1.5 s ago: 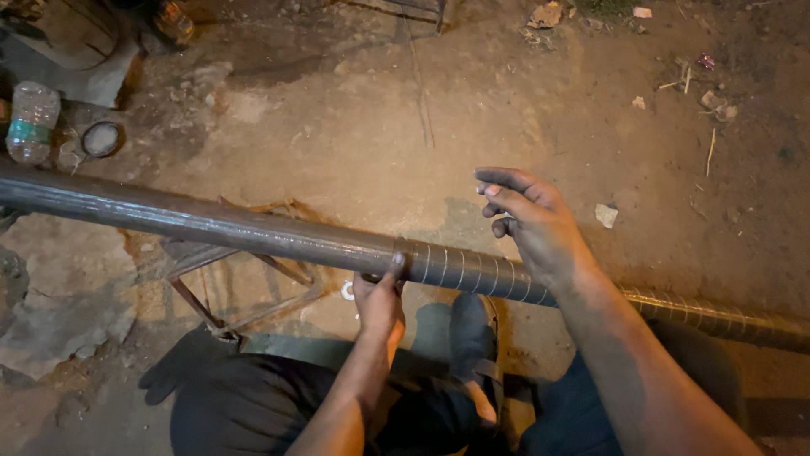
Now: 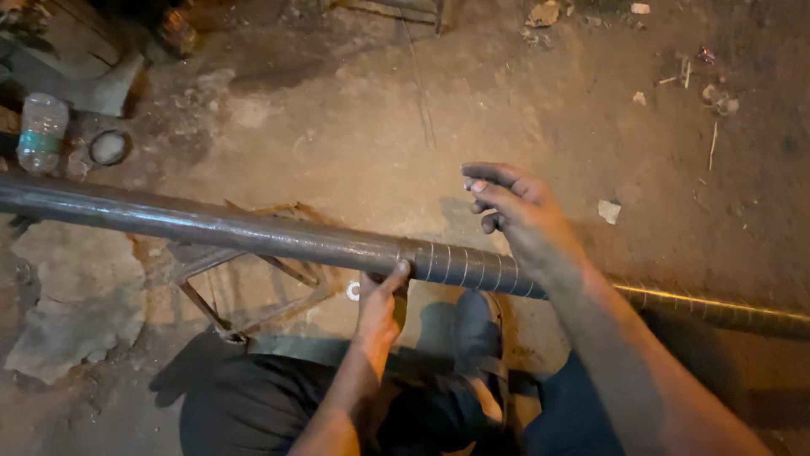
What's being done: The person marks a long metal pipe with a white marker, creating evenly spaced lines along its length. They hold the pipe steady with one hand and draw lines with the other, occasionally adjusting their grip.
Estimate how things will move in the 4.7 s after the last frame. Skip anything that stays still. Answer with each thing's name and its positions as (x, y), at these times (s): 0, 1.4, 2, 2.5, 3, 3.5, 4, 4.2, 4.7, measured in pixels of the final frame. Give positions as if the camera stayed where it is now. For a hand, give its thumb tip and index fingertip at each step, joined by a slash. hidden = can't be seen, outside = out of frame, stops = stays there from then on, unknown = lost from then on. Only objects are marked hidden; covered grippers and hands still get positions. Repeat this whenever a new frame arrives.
small white chalk marker: (468, 185) (477, 163) (466, 212) (464, 217) (464, 219) (462, 217) hidden hidden hidden
left hand: (406, 267)/(391, 253) (401, 297)/(401, 242) (388, 262)/(396, 244) (386, 273)/(395, 248) (387, 277)/(395, 248) (387, 277)/(397, 248) (385, 285)/(394, 253) (388, 288)/(398, 249) (393, 294)/(396, 262)
right hand: (477, 187)/(465, 172) (486, 162)/(471, 144) (430, 277)/(434, 237) (424, 290)/(441, 243) (426, 292)/(439, 252) (426, 291)/(441, 249) (428, 286)/(442, 251) (424, 283)/(429, 237) (457, 147)/(468, 113)

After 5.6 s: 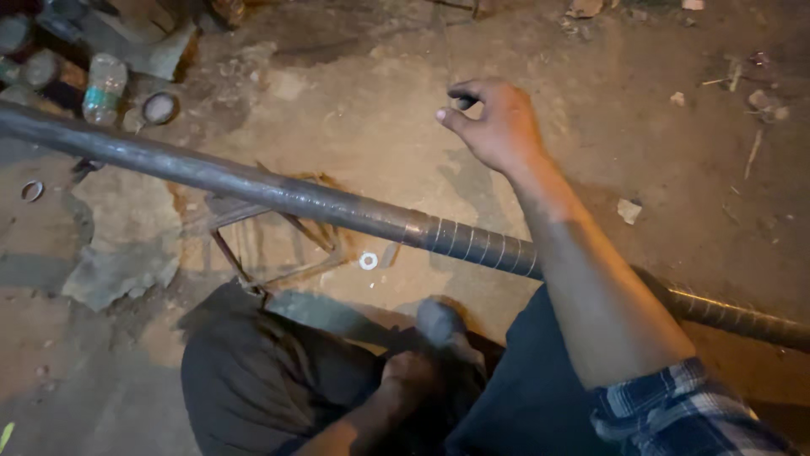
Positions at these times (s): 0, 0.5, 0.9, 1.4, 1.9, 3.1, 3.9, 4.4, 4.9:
left hand: (442, 376)/(431, 373) (448, 319)/(443, 298) (400, 251)/(410, 226) (400, 249)/(410, 230) (411, 242)/(415, 224) (410, 234)/(417, 219) (406, 244)/(414, 225) (407, 240)/(414, 219) (390, 246)/(402, 216)
right hand: (441, 119)/(453, 93) (511, 183)/(522, 156) (548, 210)/(560, 174) (546, 282)/(559, 239) (563, 285)/(588, 252) (435, 293)/(462, 224) (417, 301)/(461, 227) (417, 295)/(458, 220) (493, 296)/(525, 232)

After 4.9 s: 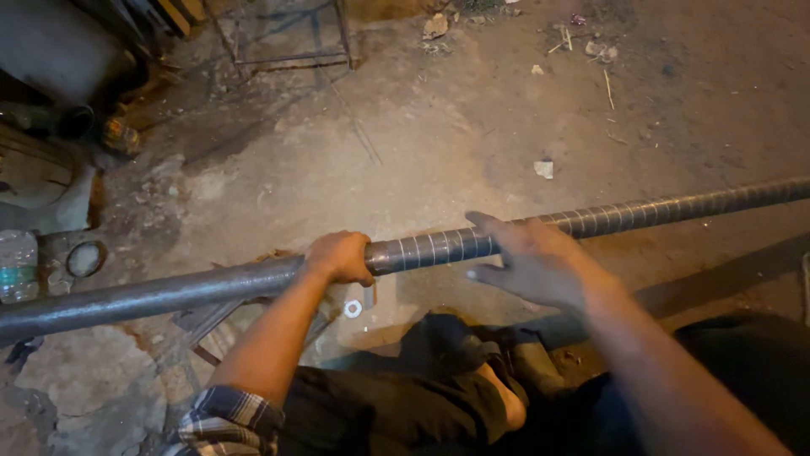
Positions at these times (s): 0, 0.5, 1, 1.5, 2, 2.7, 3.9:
small white chalk marker: hidden hidden hidden (465, 225) (413, 263) (364, 273) (377, 262)
left hand: (367, 285)/(366, 255) (371, 280)/(373, 245) (377, 268)/(380, 247) (422, 277)/(400, 256) (411, 278)/(394, 270) (371, 276)/(357, 271) (375, 271)/(372, 268)
right hand: (473, 280)/(473, 217) (466, 273)/(460, 209) (495, 254)/(484, 214) (465, 233)/(440, 218) (409, 262)/(392, 208) (405, 218)/(386, 178) (384, 257)/(378, 249)

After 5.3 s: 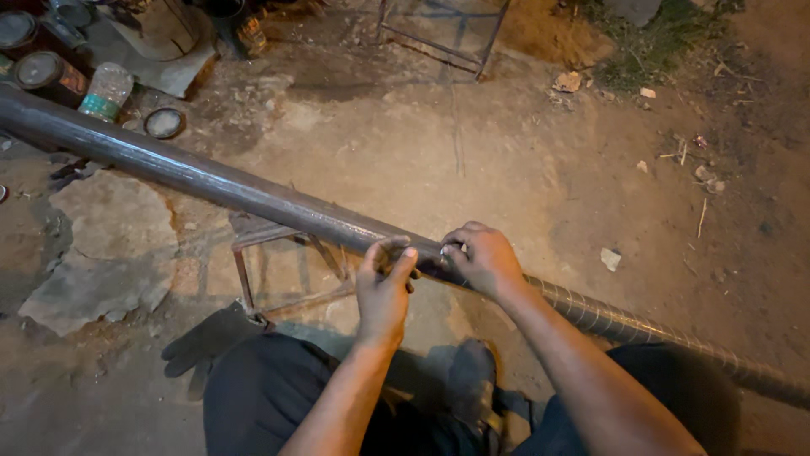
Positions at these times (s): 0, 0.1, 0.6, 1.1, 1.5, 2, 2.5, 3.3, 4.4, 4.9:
small white chalk marker: (444, 258) (444, 259) (444, 256) (446, 250) (496, 201) (479, 211) (478, 219) (475, 232) (448, 247) (463, 249)
left hand: (412, 253)/(407, 243) (410, 253)/(405, 244) (380, 253)/(376, 249) (412, 261)/(392, 261) (401, 255)/(392, 246) (406, 248)/(394, 240) (408, 242)/(400, 238) (389, 247)/(378, 244) stops
right hand: (446, 251)/(447, 244) (447, 251)/(447, 245) (448, 252)/(450, 247) (449, 248)/(449, 243) (500, 205)/(501, 200) (485, 212)/(484, 207) (482, 220)/(483, 213) (481, 232)/(480, 225) (450, 249)/(448, 243) (449, 251)/(449, 246)

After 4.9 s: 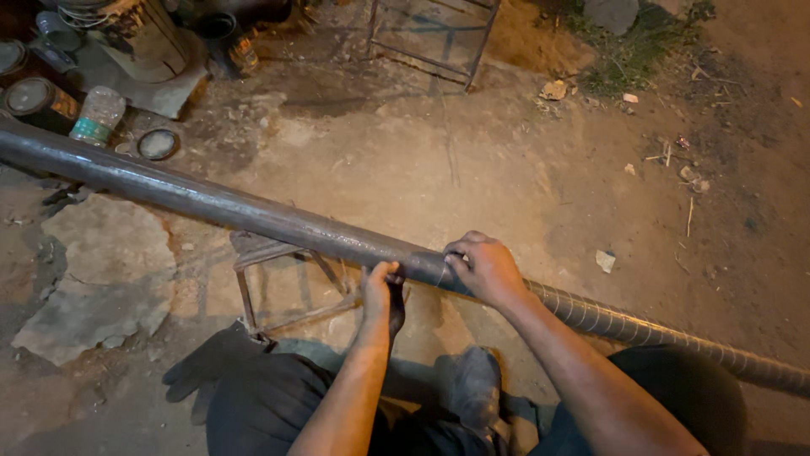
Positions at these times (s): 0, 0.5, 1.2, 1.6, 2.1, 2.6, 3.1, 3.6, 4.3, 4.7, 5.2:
small white chalk marker: (463, 258) (463, 258) (448, 259) (449, 259) (449, 256) (446, 260) (452, 250) (453, 255) stops
left hand: (394, 261)/(381, 258) (394, 260)/(382, 258) (402, 254)/(382, 242) (404, 247)/(384, 239) (400, 255)/(383, 245) (402, 252)/(383, 244) (393, 254)/(381, 252) (398, 255)/(383, 244) (402, 257)/(388, 246) (401, 254)/(387, 244) (407, 250)/(387, 244)

